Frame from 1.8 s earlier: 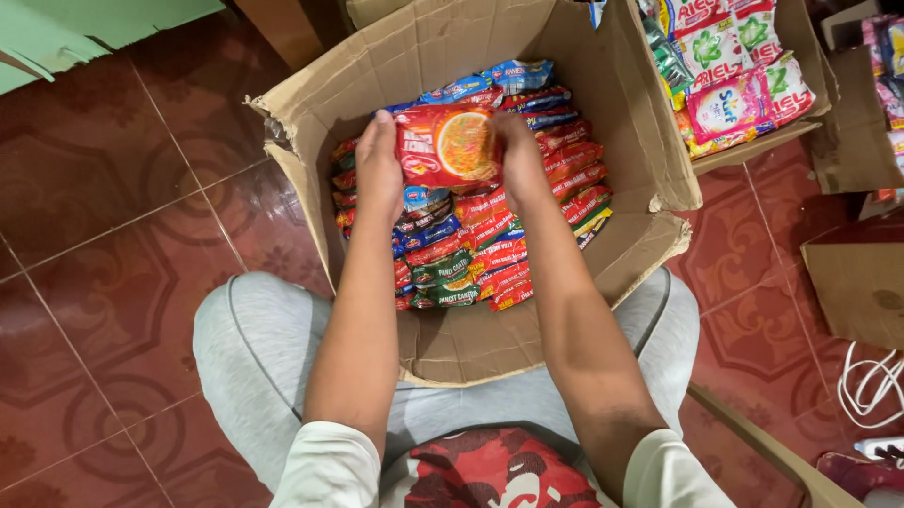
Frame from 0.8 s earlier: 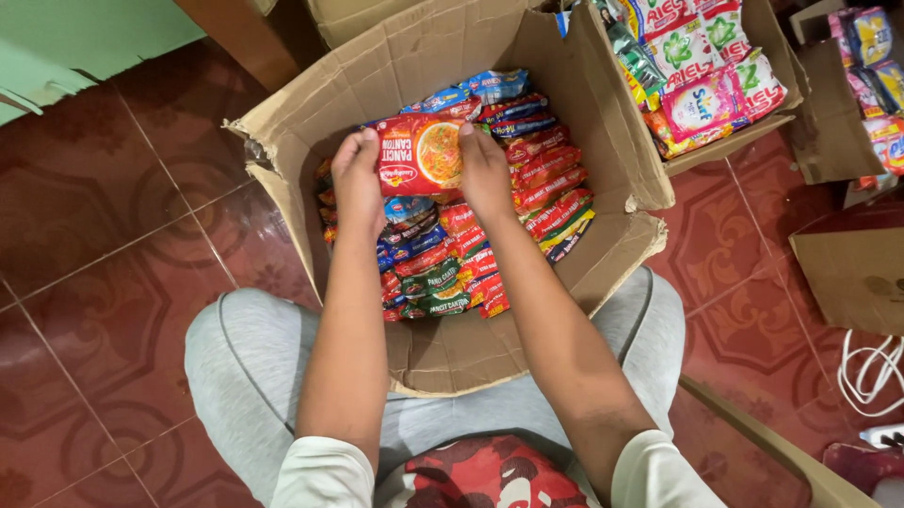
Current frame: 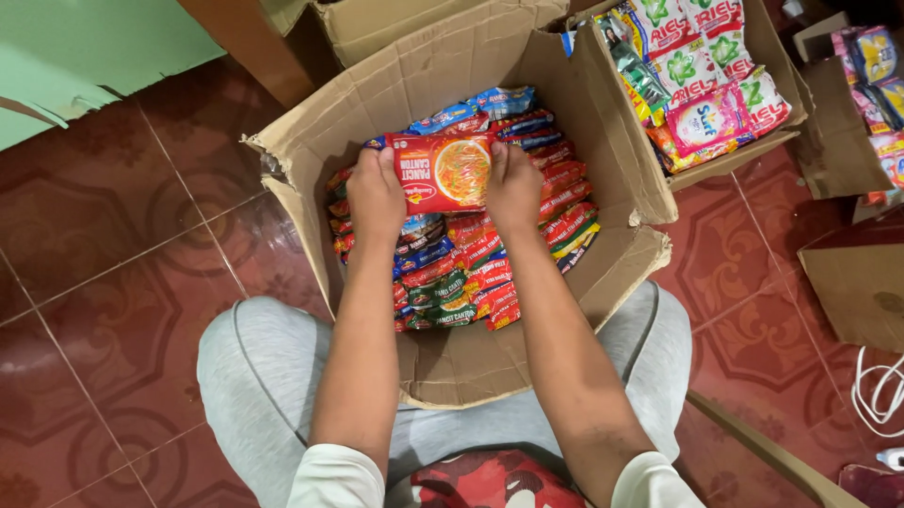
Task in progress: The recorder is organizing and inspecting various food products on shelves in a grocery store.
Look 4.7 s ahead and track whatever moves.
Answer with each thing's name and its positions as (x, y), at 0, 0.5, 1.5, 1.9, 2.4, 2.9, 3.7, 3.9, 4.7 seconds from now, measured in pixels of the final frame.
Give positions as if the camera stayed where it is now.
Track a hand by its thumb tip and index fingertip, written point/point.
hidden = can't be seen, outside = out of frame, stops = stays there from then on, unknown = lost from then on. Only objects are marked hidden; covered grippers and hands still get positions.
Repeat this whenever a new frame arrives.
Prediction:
red Pancit Canton noodle packet: (442, 174) (456, 170) (447, 152) (424, 204) (444, 183) (551, 248) hidden hidden hidden
left hand: (386, 147)/(385, 156) (408, 146)/(409, 164) (404, 150)/(407, 148) (378, 171)/(387, 182) (384, 160)/(404, 158) (479, 192)/(505, 204) unknown
right hand: (497, 142)/(495, 158) (511, 139)/(509, 155) (483, 135)/(479, 127) (431, 178)/(423, 176) (491, 143)/(472, 146) (647, 212)/(595, 204) unknown

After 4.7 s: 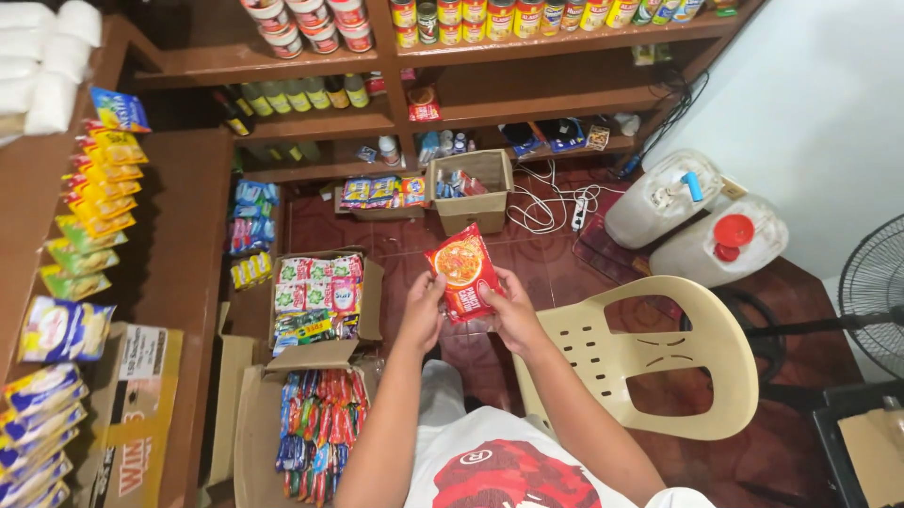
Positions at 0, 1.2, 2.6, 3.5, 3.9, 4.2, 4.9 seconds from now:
red Pancit Canton noodle packet: (466, 275) (443, 146) (446, 100) (451, 90) (454, 85) (446, 89) (446, 93)
left hand: (440, 276)/(446, 276) (428, 151)/(429, 145) (431, 125)/(424, 108) (446, 110)/(436, 101) (449, 98)/(439, 90) (450, 108)/(438, 91) (440, 108)/(426, 91)
right hand: (484, 287)/(486, 270) (456, 161)/(477, 135) (455, 117)/(462, 87) (460, 111)/(464, 82) (462, 107)/(466, 83) (456, 100)/(457, 82) (449, 107)/(452, 79)

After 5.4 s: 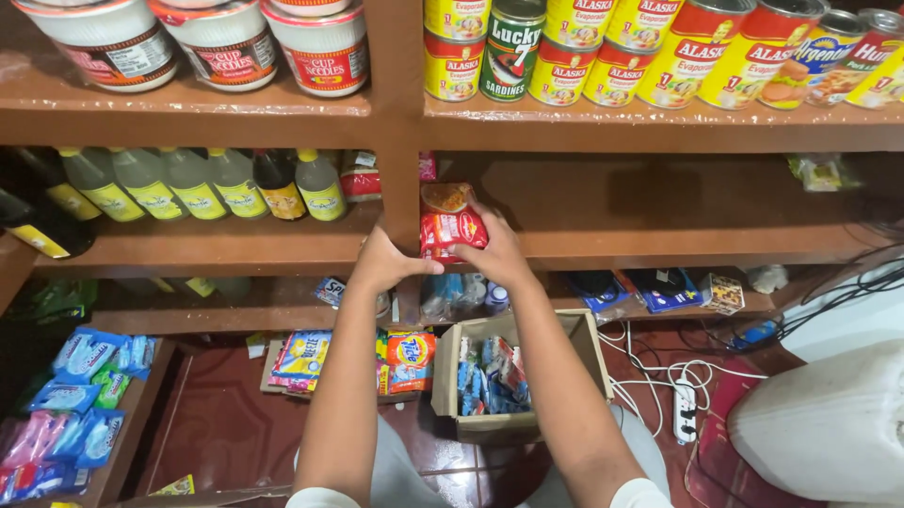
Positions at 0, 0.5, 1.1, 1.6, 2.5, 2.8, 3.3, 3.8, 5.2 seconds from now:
red Pancit Canton noodle packet: (451, 223) (451, 220) (456, 220) (456, 219) (427, 192) stops
left hand: (442, 269)/(415, 207) (438, 260)/(406, 210) (440, 264)/(424, 212) (436, 257)/(421, 215) (479, 299)/(463, 268) (507, 269)/(502, 242) (463, 231)/(453, 288) unknown
right hand: (453, 253)/(471, 197) (460, 236)/(471, 200) (461, 233)/(488, 194) (446, 254)/(475, 202) (478, 292)/(504, 260) (522, 253)/(508, 249) (537, 261)/(489, 317) unknown

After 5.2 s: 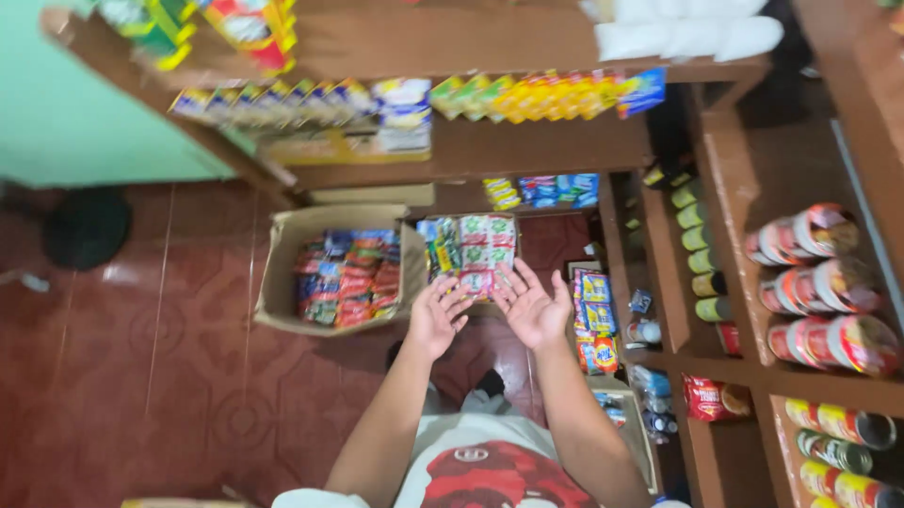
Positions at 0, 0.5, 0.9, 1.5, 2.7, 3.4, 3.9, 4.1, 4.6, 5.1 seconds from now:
left hand: (436, 281)/(455, 281) (320, 297)/(349, 285) (180, 317)/(220, 291) (181, 312)/(220, 288) (235, 246)/(264, 247) (280, 256)/(297, 261) (381, 270)/(385, 268) (387, 270)/(390, 264) (365, 258)/(367, 248) (362, 261)/(364, 249)
right hand: (558, 271)/(513, 261) (453, 274)/(421, 266) (403, 275)/(374, 267) (385, 247)/(359, 244) (395, 289)/(381, 267) (346, 295)/(344, 288) (393, 275)/(398, 266) (396, 263)/(399, 257) (381, 251)/(386, 243) (369, 250)/(377, 248)

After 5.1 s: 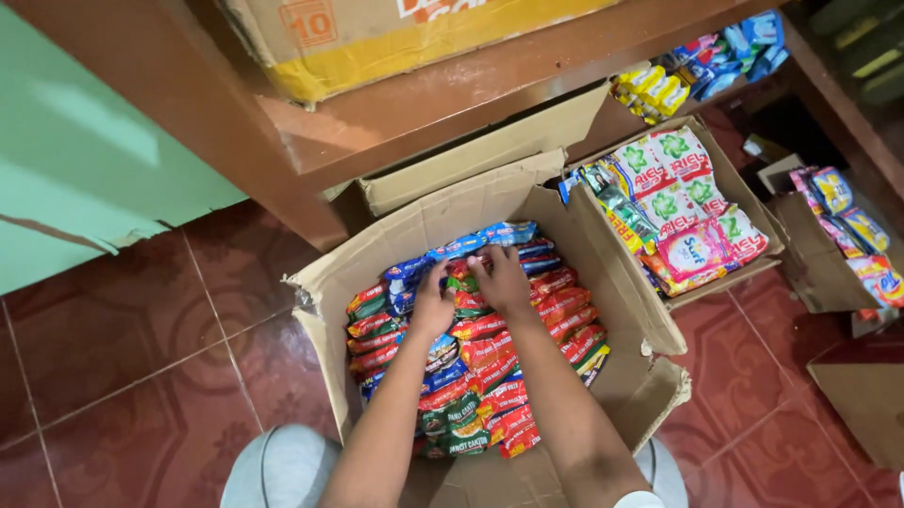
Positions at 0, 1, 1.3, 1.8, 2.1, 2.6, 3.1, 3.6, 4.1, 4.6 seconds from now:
red Pancit Canton noodle packet: (463, 267) (481, 284) (512, 303) (495, 333) (495, 351) (498, 339) (545, 278) (530, 299) (511, 318) (518, 318)
left hand: (451, 288)/(447, 262) (439, 280)/(430, 275) (455, 295)/(438, 287) (446, 270)/(451, 266) (472, 308)/(466, 296) (427, 254)/(420, 255) (469, 272)/(479, 282) (443, 277)/(441, 290) (451, 271)/(450, 279) (455, 270)/(447, 284)
right hand: (472, 262)/(482, 253) (535, 256)/(535, 259) (511, 268)/(516, 258) (483, 313)/(500, 268) (457, 335)/(468, 308) (479, 328)/(480, 304) (577, 253)/(559, 246) (567, 249)/(540, 250) (543, 256)/(530, 271) (557, 262)/(550, 275)

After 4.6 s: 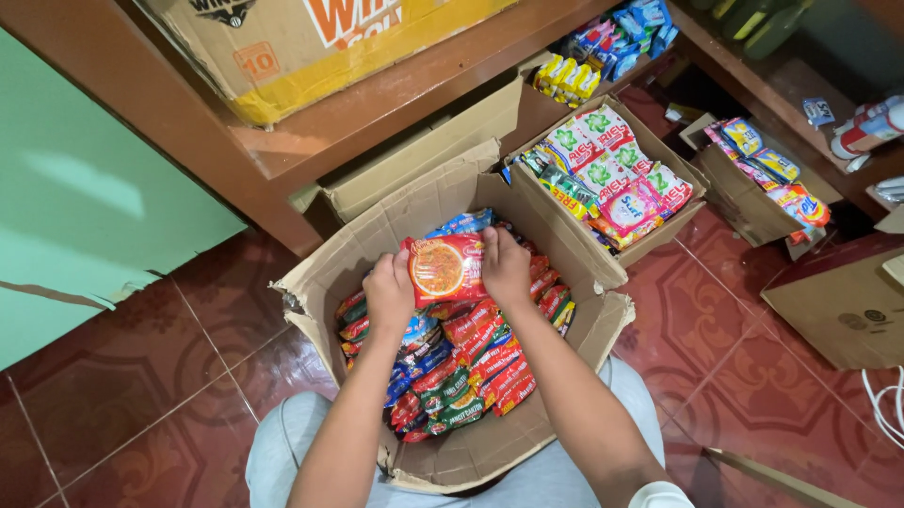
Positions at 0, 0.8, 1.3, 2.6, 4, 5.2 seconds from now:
red Pancit Canton noodle packet: (446, 270) (466, 281) (638, 284) hidden outside outside
left hand: (406, 252)/(403, 267) (427, 256)/(433, 253) (572, 244)/(574, 245) unknown
right hand: (491, 227)/(490, 241) (508, 239)/(491, 239) (695, 277)/(655, 273) unknown

